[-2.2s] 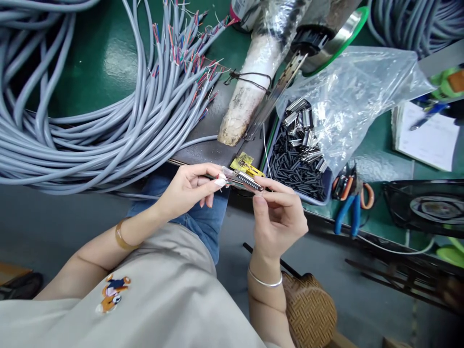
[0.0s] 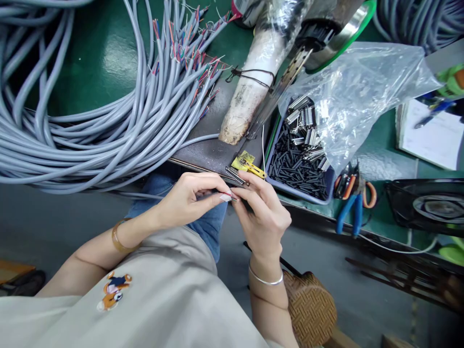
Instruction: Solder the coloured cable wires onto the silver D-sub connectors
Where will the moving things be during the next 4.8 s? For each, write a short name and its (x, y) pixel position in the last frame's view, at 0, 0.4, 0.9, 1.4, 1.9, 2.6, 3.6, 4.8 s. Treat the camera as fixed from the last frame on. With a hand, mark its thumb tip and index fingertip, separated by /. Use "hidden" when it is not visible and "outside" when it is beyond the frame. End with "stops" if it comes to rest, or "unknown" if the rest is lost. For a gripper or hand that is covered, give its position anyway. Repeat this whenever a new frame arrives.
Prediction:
silver D-sub connector: (235, 176) (253, 179) (241, 169) (243, 162) stops
grey cable with coloured wires: (216, 191) (217, 174) (221, 168) (224, 164) stops
thin solder wire: (263, 153) (259, 153) (262, 161) (261, 149) (259, 149) (258, 150) (257, 150) (251, 151)
left hand: (233, 195)/(230, 200) (231, 176)/(219, 180) (236, 170)/(226, 175) (240, 166)/(231, 171) (238, 164)/(232, 169) (237, 163)/(231, 169) (241, 162)/(230, 169) (242, 168)/(231, 172)
right hand: (233, 192)/(229, 191) (261, 194)/(261, 194) (247, 183)/(250, 191) (253, 181)/(255, 187) (249, 177)/(251, 184) (247, 178)/(249, 184) (245, 177)/(246, 183) (241, 176)/(244, 179)

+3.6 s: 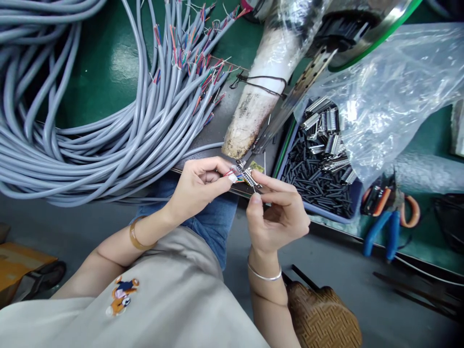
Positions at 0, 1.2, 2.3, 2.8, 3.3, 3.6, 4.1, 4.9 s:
thin solder wire: (265, 163) (257, 164) (261, 165) (261, 164) (257, 163) (261, 164) (258, 165) (254, 163)
left hand: (245, 178)/(233, 184) (246, 185)/(234, 187) (232, 182)/(231, 186) (230, 180)/(230, 186) (232, 178)/(232, 184) (233, 185)/(234, 189) (234, 181)/(232, 185) (237, 177)/(230, 182)
right hand: (250, 193)/(251, 200) (246, 191)/(249, 196) (245, 192)/(249, 198) (247, 188)/(250, 195) (246, 186)/(249, 192) (249, 188)/(252, 193) (244, 187)/(247, 191) (242, 185)/(245, 188)

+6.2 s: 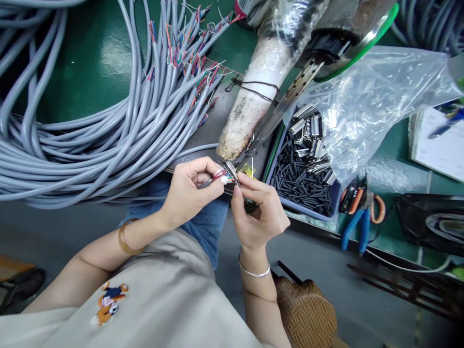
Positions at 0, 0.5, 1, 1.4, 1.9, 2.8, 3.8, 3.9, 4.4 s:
silver D-sub connector: (231, 172) (234, 169) (234, 169) (233, 174) (234, 171) (234, 173) (231, 175) (231, 176) (231, 182)
thin solder wire: (252, 167) (250, 165) (248, 163) (266, 161) (257, 162) (257, 162) (259, 163) stops
left hand: (228, 182)/(221, 183) (228, 177)/(223, 179) (229, 176)/(221, 178) (226, 184)/(221, 185) (228, 181)/(221, 182) (230, 185)/(224, 182) (233, 190)/(220, 184) (235, 190)/(220, 183) (235, 199)/(221, 192)
right hand: (233, 188)/(235, 192) (234, 184)/(237, 188) (233, 183)/(236, 188) (266, 201)/(270, 197) (237, 187)/(240, 188) (237, 187)/(241, 190) (235, 190)/(237, 196) (235, 191)/(238, 196) (237, 196)/(238, 197)

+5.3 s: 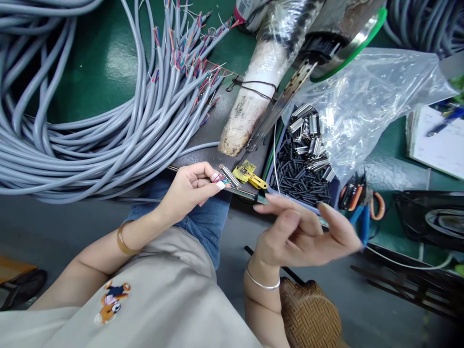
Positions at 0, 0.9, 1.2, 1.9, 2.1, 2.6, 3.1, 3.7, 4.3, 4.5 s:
silver D-sub connector: (230, 177) (234, 168) (234, 168) (239, 166) (240, 166) (235, 170) (237, 169) (242, 167) (238, 169) (238, 173)
grey cable with coloured wires: (216, 180) (218, 172) (218, 172) (221, 169) (221, 168) (219, 173) (219, 173) (222, 169) (221, 171) (221, 174)
thin solder wire: (275, 162) (257, 158) (257, 158) (258, 155) (260, 154) (258, 157) (283, 163) (270, 150) (267, 151) (266, 153)
left hand: (228, 186)/(214, 185) (235, 178)/(221, 177) (235, 177)/(221, 177) (242, 170)/(225, 171) (240, 170)/(224, 171) (235, 179)/(222, 177) (233, 177)/(220, 177) (235, 173)/(225, 173) (237, 180)/(223, 176) (239, 182)/(222, 179)
right hand: (280, 209)/(314, 205) (237, 185)/(241, 186) (238, 184)/(241, 185) (240, 179)/(244, 180) (240, 181)/(243, 186) (239, 184)/(242, 187) (275, 199)/(303, 194) (242, 183)/(247, 185) (241, 182)/(243, 187) (243, 188)/(246, 190)

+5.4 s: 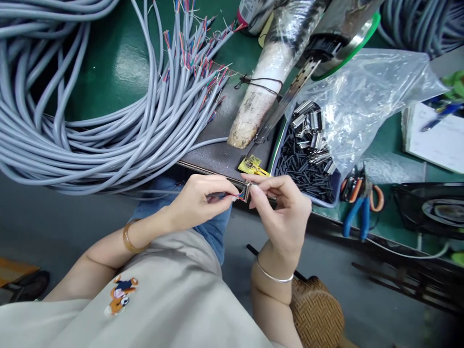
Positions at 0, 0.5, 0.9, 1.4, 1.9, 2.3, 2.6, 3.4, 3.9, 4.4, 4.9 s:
silver D-sub connector: (246, 190) (245, 182) (247, 179) (247, 180) (249, 181) (257, 186) (253, 185) (246, 170) (244, 166) (246, 162) (247, 160)
grey cable with coloured wires: (225, 195) (224, 185) (227, 188) (227, 187) (229, 187) (230, 187) (228, 185) (230, 175) (227, 170) (228, 166) (228, 164)
thin solder wire: (271, 164) (262, 157) (265, 161) (269, 160) (288, 162) (287, 159) (292, 165) (267, 152) (271, 148) (272, 147) (268, 148)
left hand: (235, 198)/(239, 202) (238, 192)/(233, 191) (238, 197)/(238, 197) (240, 191)/(239, 195) (239, 191)/(237, 193) (237, 196)/(240, 187) (227, 195)/(226, 189) (247, 181)/(236, 181) (243, 172)/(234, 174) (239, 168)/(238, 173) (239, 164)/(237, 171)
right hand: (251, 187)/(255, 194) (253, 193)/(257, 198) (251, 188)/(255, 196) (252, 187)/(257, 194) (251, 203)/(253, 192) (276, 189)/(274, 192) (313, 205)/(337, 195) (250, 185)/(253, 183) (247, 182)/(250, 188) (248, 179)/(251, 185) (249, 174)/(253, 178)

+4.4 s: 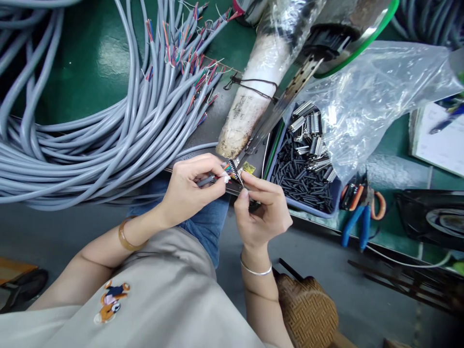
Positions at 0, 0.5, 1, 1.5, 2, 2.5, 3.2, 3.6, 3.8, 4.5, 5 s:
thin solder wire: (265, 156) (259, 158) (259, 158) (258, 160) (257, 159) (257, 159) (257, 159) (254, 160) (257, 160) stops
left hand: (228, 179)/(226, 184) (228, 175)/(225, 183) (226, 182)/(225, 184) (224, 178)/(217, 181) (227, 174)/(222, 178) (230, 173)/(223, 177) (232, 178)/(222, 179) (231, 174)/(225, 176) (232, 176)/(224, 177) stops
right hand: (239, 190)/(241, 197) (239, 184)/(243, 190) (234, 188)/(237, 194) (234, 186)/(237, 192) (236, 182)/(240, 187) (236, 182)/(241, 187) (232, 184)/(235, 190) (234, 181)/(237, 184) (232, 183)/(235, 188) (233, 181)/(236, 184) (231, 184)/(234, 191)

